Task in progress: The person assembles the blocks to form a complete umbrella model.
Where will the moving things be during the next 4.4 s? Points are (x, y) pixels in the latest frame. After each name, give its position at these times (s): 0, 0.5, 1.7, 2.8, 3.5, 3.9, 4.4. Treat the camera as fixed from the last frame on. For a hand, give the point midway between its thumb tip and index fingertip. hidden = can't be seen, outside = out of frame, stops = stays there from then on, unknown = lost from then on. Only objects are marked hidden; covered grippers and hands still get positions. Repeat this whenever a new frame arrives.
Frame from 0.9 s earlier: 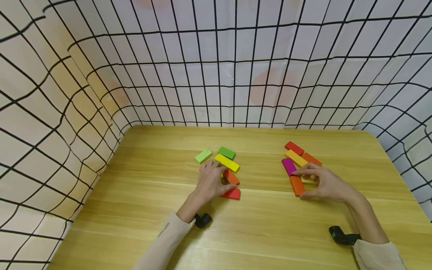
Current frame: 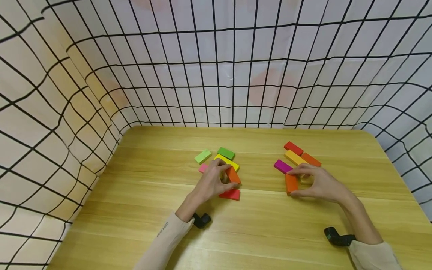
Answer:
orange block: (234, 176) (242, 173) (255, 171) stops
orange block: (292, 184) (275, 185) (259, 190) stops
left hand: (237, 176) (245, 173) (256, 170) (258, 168) (259, 167) (260, 174) (260, 181)
right hand: (291, 184) (274, 186) (264, 190) (259, 188) (260, 188) (283, 169) (282, 176)

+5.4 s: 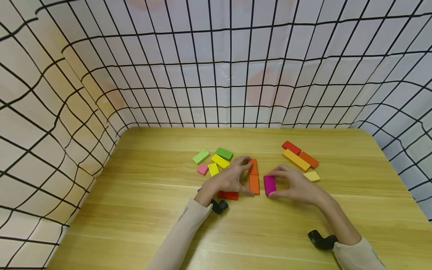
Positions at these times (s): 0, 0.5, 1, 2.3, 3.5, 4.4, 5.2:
orange block: (254, 167) (253, 165) (253, 165) (252, 166) (254, 170) (259, 177) (259, 178)
orange block: (254, 184) (254, 182) (253, 181) (253, 183) (255, 189) (260, 197) (260, 197)
magenta block: (270, 185) (263, 200) (260, 204) (255, 203) (257, 209) (261, 220) (261, 219)
long light-orange block: (296, 160) (296, 160) (296, 160) (296, 160) (295, 159) (286, 161) (272, 167)
left hand: (256, 177) (256, 176) (256, 176) (256, 174) (260, 191) (266, 201) unknown
right hand: (269, 187) (263, 202) (259, 205) (258, 205) (299, 164) (288, 161) (275, 167)

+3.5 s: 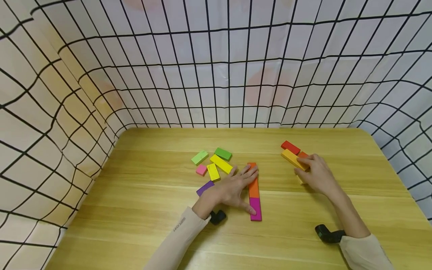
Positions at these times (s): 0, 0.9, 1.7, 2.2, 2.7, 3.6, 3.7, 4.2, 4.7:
orange block: (253, 170) (259, 177) stops
orange block: (254, 189) (259, 198) stops
magenta block: (256, 209) (261, 220) stops
long light-orange block: (294, 159) (285, 161) (271, 168) stops
long yellow block: (221, 164) (221, 164) (221, 164) (221, 164) (221, 164) (226, 168) (226, 168) (236, 167) (242, 167)
left hand: (260, 191) (265, 201) unknown
right hand: (298, 164) (287, 161) (274, 167) (273, 167) (263, 177) (260, 187) (260, 187) unknown

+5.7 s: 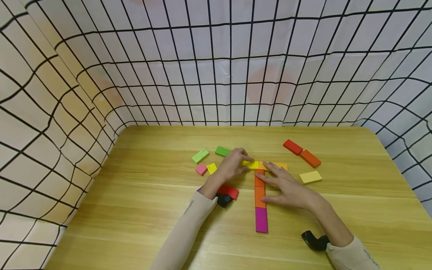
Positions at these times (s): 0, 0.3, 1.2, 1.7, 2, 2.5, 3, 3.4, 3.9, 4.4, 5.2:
pale yellow block: (311, 177) (311, 177) (310, 177) (310, 177) (307, 174) (306, 176) (304, 174) (301, 171) (295, 166) (292, 161) (291, 161)
left hand: (255, 164) (255, 165) (268, 188) (270, 196) unknown

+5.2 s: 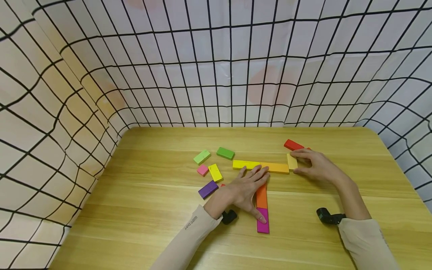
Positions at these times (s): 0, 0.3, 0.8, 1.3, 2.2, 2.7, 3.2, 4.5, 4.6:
red block: (294, 146) (294, 146) (294, 146) (293, 146) (312, 150) (309, 150) (308, 149) (283, 144) (283, 144)
dark orange block: (309, 155) (309, 155) (313, 155) (308, 151) (326, 156) (331, 163) stops
right hand: (293, 162) (302, 154) (309, 152) (301, 148) (321, 154) (314, 153) (310, 149) (286, 142) (286, 142)

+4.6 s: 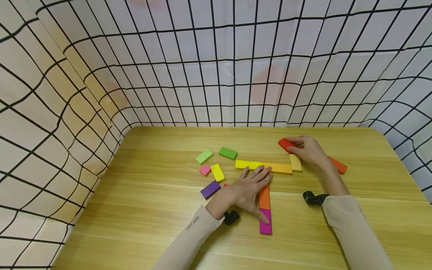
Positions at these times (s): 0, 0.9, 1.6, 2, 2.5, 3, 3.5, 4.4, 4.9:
dark orange block: (339, 166) (339, 166) (339, 166) (339, 166) (333, 164) (329, 160) (307, 145) (271, 134) (271, 136)
right hand: (289, 143) (290, 144) (297, 142) (325, 149) (334, 162) (331, 159) (311, 144) (274, 132) (275, 133)

